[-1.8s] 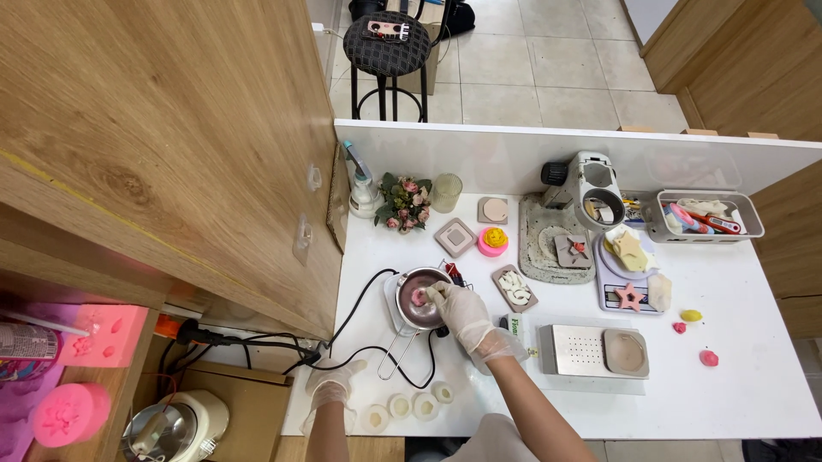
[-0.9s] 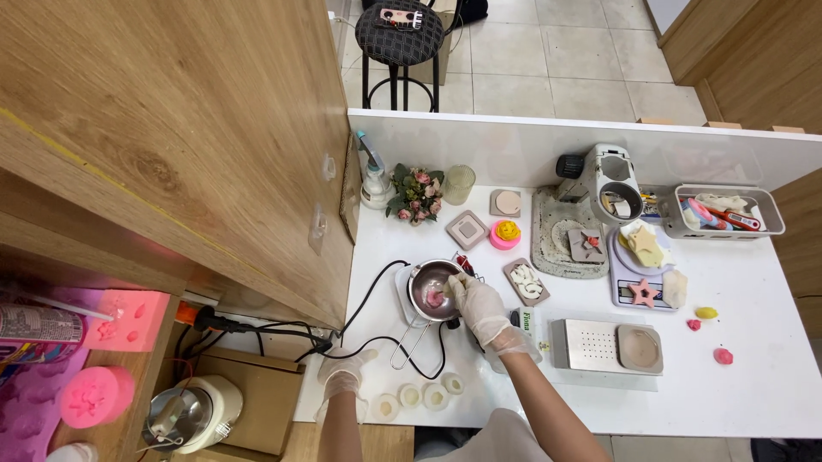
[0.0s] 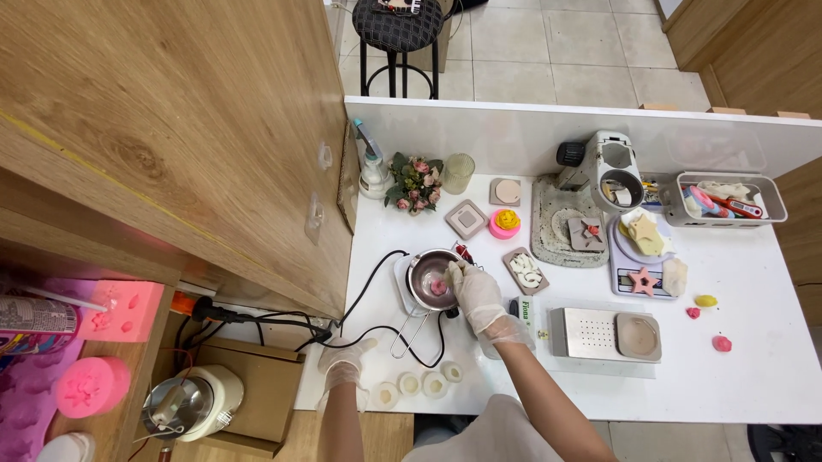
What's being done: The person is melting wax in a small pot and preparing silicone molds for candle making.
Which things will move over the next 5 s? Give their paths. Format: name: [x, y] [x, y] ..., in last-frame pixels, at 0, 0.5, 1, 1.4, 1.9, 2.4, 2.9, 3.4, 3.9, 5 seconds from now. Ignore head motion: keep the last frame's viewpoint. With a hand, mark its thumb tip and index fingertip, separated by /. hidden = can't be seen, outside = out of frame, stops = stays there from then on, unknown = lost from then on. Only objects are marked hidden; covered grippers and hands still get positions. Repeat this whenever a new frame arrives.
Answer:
thin wooden stirring stick: [448, 276] [453, 278] [448, 277] [451, 271] [452, 282] [447, 283] [446, 282] [436, 283] [437, 281] [431, 275]
pink wax chunk: [437, 286] [442, 290] [436, 288] [440, 277] [438, 292] [435, 289] [435, 292] [422, 290] [424, 286] [420, 283]
left hand: [376, 342]/[344, 347] [378, 342]/[349, 349] [379, 340]/[350, 348] [379, 340]/[353, 352] [375, 349]/[342, 354] [373, 350]/[346, 367] stops
right hand: [451, 266]/[449, 277] [458, 266]/[455, 278] [455, 267]/[455, 275] [454, 268]/[453, 273] [456, 274]/[453, 283] [451, 274]/[447, 281] [447, 275]/[445, 280] [440, 279]/[436, 284] [439, 280]/[435, 285] [435, 268]/[434, 276]

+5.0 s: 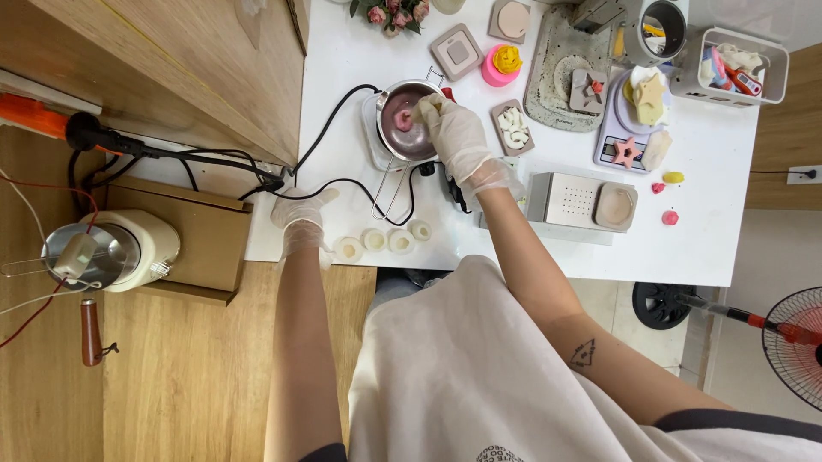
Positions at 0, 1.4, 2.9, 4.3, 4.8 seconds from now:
pink wax chunk: [403, 121] [416, 134] [406, 125] [417, 116] [404, 110]
left hand: [341, 196]/[308, 208] [342, 194]/[307, 203] [347, 194]/[319, 210] [300, 209]/[297, 225] unknown
right hand: [426, 102]/[422, 113] [431, 106]/[427, 119] [420, 93]/[420, 110] [424, 89]/[427, 91] [431, 90]/[433, 93]

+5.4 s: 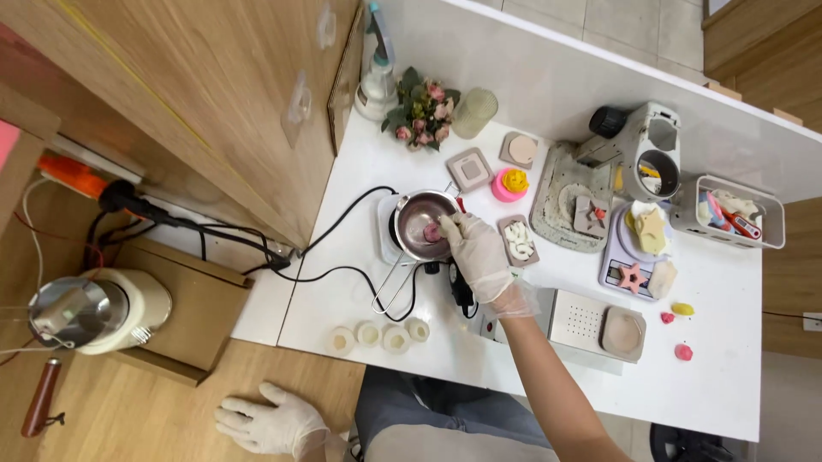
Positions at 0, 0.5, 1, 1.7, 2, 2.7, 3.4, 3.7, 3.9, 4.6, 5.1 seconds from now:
thin wooden stirring stick: [442, 226] [422, 218] [433, 226] [423, 226] [426, 228] [430, 224] [427, 225] [427, 222] [425, 231] [424, 224] [426, 219]
pink wax chunk: [432, 232] [405, 222] [418, 233] [410, 235] [418, 236] [420, 232] [415, 235] [413, 229] [410, 240] [412, 229] [413, 223]
left hand: [263, 381]/[222, 400] [253, 384]/[210, 404] [252, 385]/[211, 404] [250, 390]/[210, 407] [251, 391]/[211, 408] [251, 392]/[212, 408] [251, 394]/[212, 411] [252, 394]/[214, 410] [253, 395]/[215, 410] [272, 384]/[241, 383] [295, 347]/[266, 335]
right hand: [441, 220]/[445, 224] [436, 214]/[439, 219] [442, 209]/[440, 217] [431, 210]/[434, 221] [432, 207]/[433, 218] [434, 202]/[435, 213] [438, 202]/[433, 216] [441, 205]/[434, 219] stops

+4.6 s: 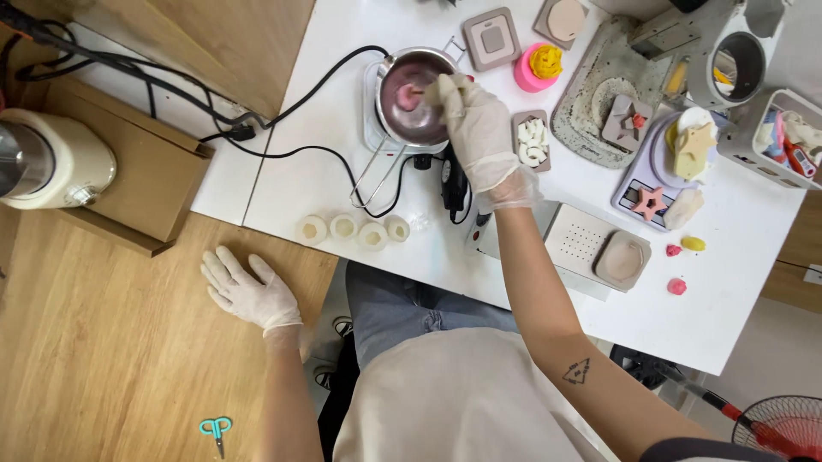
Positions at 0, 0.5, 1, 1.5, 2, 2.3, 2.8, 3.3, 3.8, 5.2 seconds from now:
thin wooden stirring stick: [425, 91] [428, 84] [431, 86] [428, 86] [430, 88] [422, 92] [425, 97] [419, 107] [425, 109] [431, 96]
pink wax chunk: [408, 96] [410, 88] [414, 89] [412, 89] [414, 88] [407, 91] [409, 99] [401, 115] [410, 120] [414, 100]
left hand: [247, 256]/[213, 251] [271, 222]/[239, 206] stops
right hand: [447, 77]/[442, 89] [444, 73]/[436, 91] [440, 74]/[437, 94] [442, 73]/[434, 93] [435, 78]/[434, 97] [436, 83]/[431, 101] [438, 86]/[432, 104] [432, 89]/[425, 107] [438, 85]/[434, 104] [438, 81]/[432, 99]

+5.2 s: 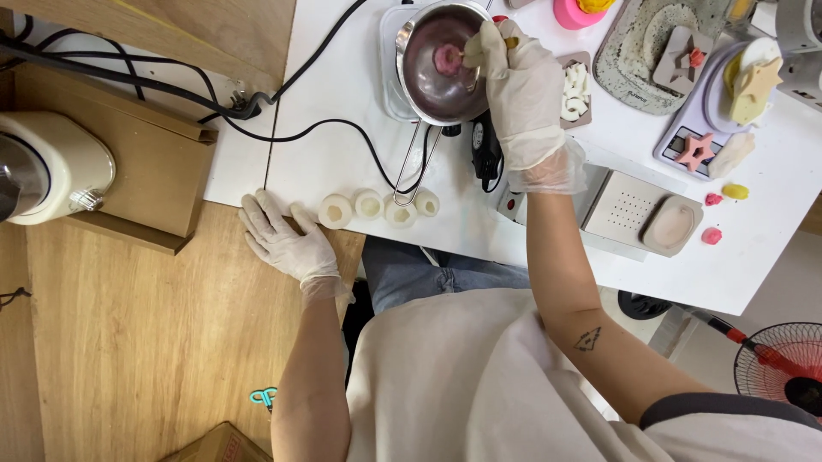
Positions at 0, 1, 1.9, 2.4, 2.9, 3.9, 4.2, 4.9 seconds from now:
thin wooden stirring stick: [467, 53] [448, 63] [467, 56] [463, 58] [461, 60] [466, 48] [480, 40] [468, 63]
pink wax chunk: [447, 59] [427, 70] [449, 75] [442, 68] [440, 70] [444, 69] [446, 71] [444, 76]
right hand: [478, 33]/[467, 56] [473, 39]/[462, 56] [465, 42]/[467, 51] [462, 49]/[471, 48] [471, 50]/[475, 52] [478, 33]/[477, 43] [495, 26]/[489, 35] [476, 51]/[471, 59]

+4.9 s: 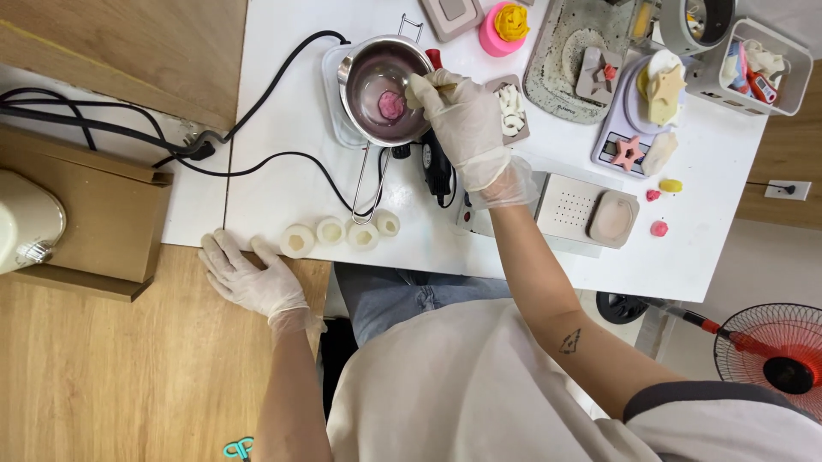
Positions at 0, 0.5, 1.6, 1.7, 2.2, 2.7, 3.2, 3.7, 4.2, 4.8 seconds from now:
right hand: [416, 81]/[413, 89] [404, 85]/[409, 89] [404, 93]/[407, 104] [407, 93]/[410, 108] [404, 82]/[408, 99] [398, 74]/[403, 96] [399, 71]/[402, 88] [402, 70]/[405, 94] [401, 76]/[406, 93] [402, 77]/[409, 96]

